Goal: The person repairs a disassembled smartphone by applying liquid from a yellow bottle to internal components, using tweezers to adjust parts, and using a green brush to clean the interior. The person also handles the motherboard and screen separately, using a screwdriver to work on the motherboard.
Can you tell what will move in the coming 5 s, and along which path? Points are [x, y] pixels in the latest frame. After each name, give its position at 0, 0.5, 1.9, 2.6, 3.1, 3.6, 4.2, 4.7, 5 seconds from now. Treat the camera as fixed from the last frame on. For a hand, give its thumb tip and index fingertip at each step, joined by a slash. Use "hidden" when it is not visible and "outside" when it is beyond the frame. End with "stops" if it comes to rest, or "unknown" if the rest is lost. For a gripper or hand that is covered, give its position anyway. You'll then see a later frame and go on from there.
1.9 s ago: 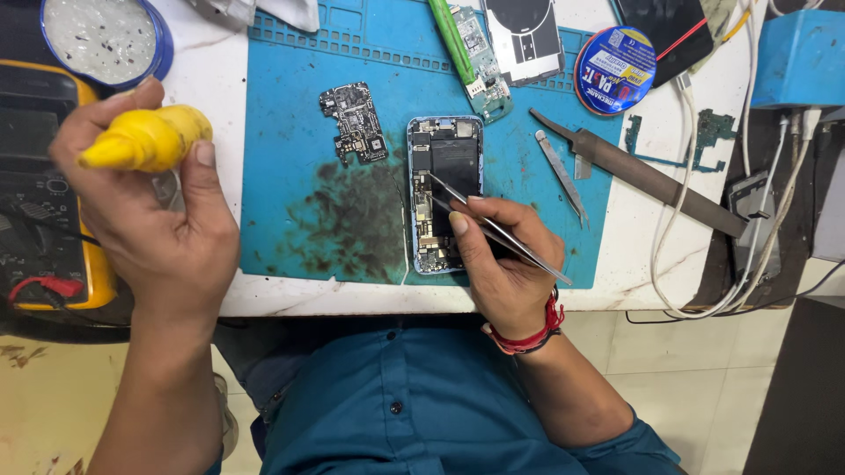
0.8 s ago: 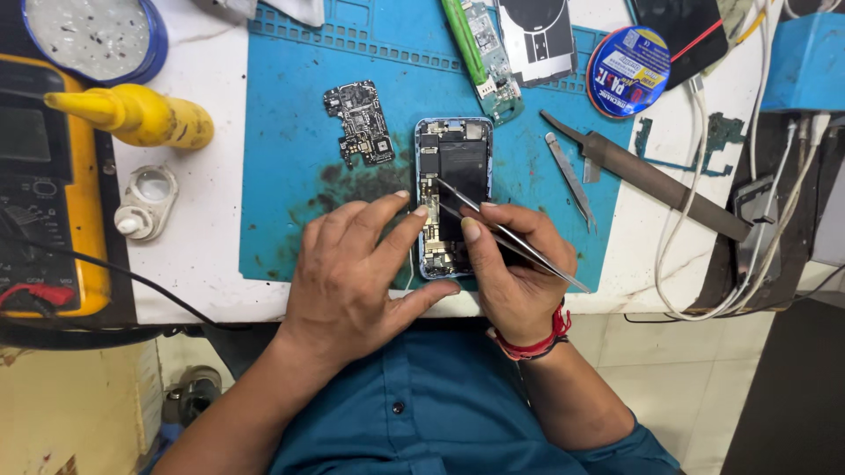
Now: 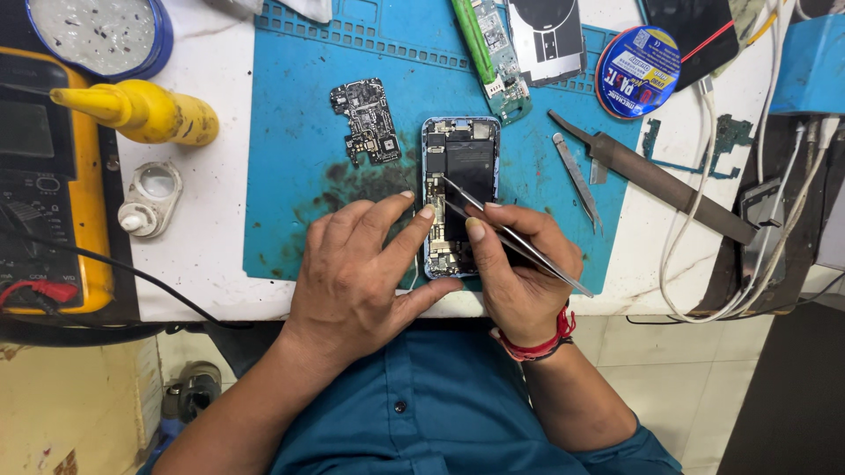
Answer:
long metal tweezers: [515, 239] [517, 241] [473, 278] stops
right hand: [478, 224]/[489, 208] [478, 226]/[491, 208] [446, 257]/[448, 241] stops

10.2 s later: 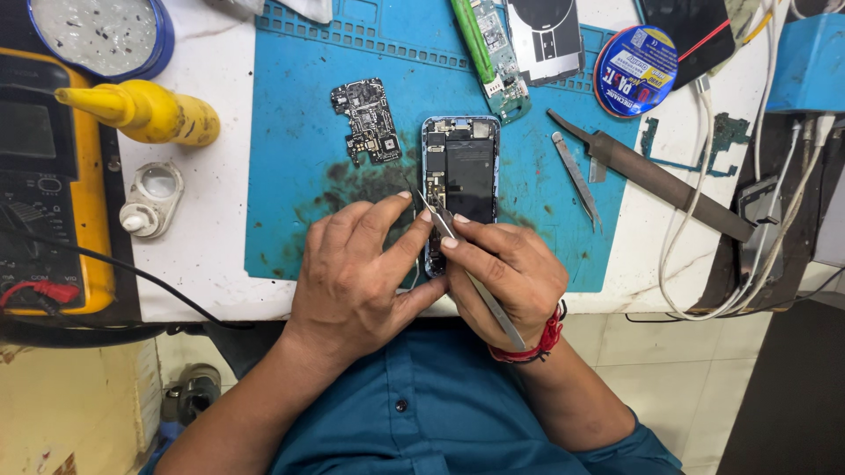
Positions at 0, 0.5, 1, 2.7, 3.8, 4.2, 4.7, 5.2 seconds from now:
long metal tweezers: [474, 276] [474, 275] [476, 276] [476, 277] [582, 228] [603, 215] [552, 174] [536, 171]
opened blue smartphone: [459, 197] [459, 197] [459, 197] [459, 197] [461, 201] [451, 216] [426, 222] [423, 219]
right hand: [447, 255]/[449, 238] [447, 256]/[449, 237] [447, 258]/[449, 239] [448, 257]/[450, 238] [572, 226]/[578, 195] [616, 214]/[590, 193] [525, 170]/[521, 167] [508, 164]/[510, 163]

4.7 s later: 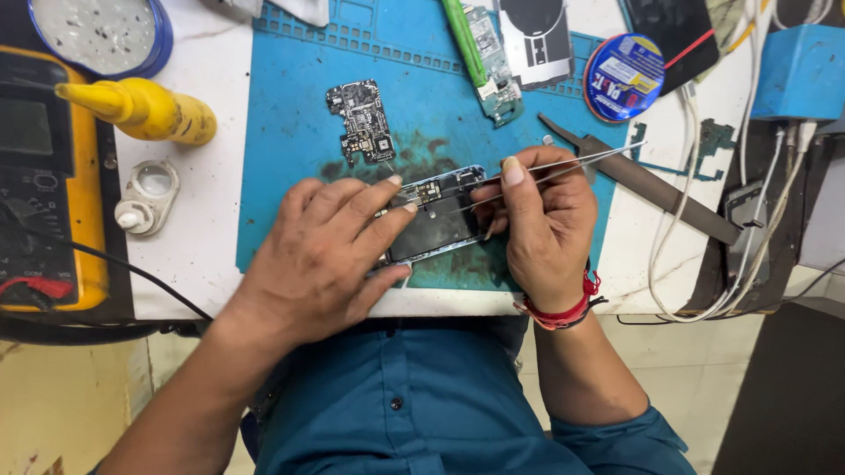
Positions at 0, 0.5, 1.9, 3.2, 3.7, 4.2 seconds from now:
long metal tweezers: [541, 173] [527, 172] stops
right hand: [515, 169]/[512, 165] [499, 163]/[500, 162] stops

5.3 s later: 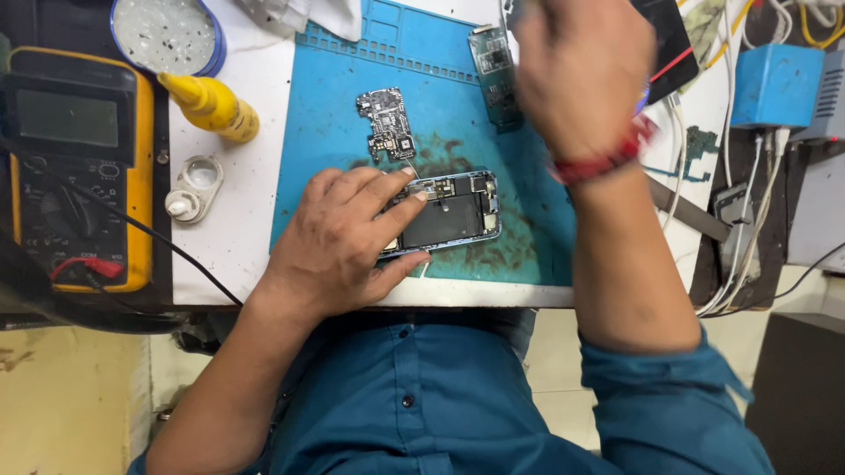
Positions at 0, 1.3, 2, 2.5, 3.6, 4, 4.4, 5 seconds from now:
opened blue smartphone: [430, 215] [438, 211] [441, 216] [446, 218] [445, 221] [447, 220] [450, 223] [436, 218]
green toothbrush: hidden [478, 184] [498, 154] [474, 224] [503, 262] [528, 259] [587, 150] [587, 150]
left hand: [421, 259]/[421, 195] [427, 251]/[422, 198] [441, 258]/[419, 199] [455, 258]/[424, 202] [452, 262]/[440, 209] [451, 262]/[436, 209] [445, 268]/[427, 227] [442, 261]/[438, 200]
right hand: [555, 26]/[551, 21] [515, 187]/[495, 167] [525, 190]/[518, 161] [495, 260]/[482, 224] [520, 294]/[507, 264] [553, 283]/[546, 257] [469, 223]/[476, 186] [441, 184]/[447, 171]

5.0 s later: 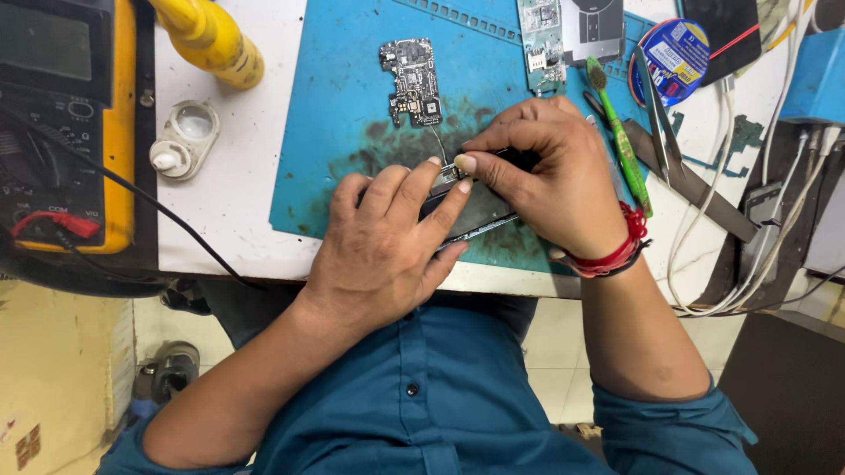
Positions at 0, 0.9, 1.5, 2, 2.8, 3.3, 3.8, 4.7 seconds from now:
opened blue smartphone: [456, 201] [456, 210] [457, 252] [444, 284] [470, 353] [484, 365] [489, 377] [435, 309]
left hand: [459, 248]/[460, 181] [459, 251]/[455, 175] [423, 334]/[416, 315] [453, 303]/[466, 271] [492, 351]/[491, 300] [495, 355]/[498, 297] [491, 365]/[493, 307] [453, 329]/[460, 281]
right hand: [464, 163]/[472, 149] [463, 168]/[475, 151] [480, 305]/[507, 223] [469, 353]/[511, 281] [503, 430]/[520, 294] [521, 468]/[520, 297] outside/[517, 312] [486, 400]/[496, 296]

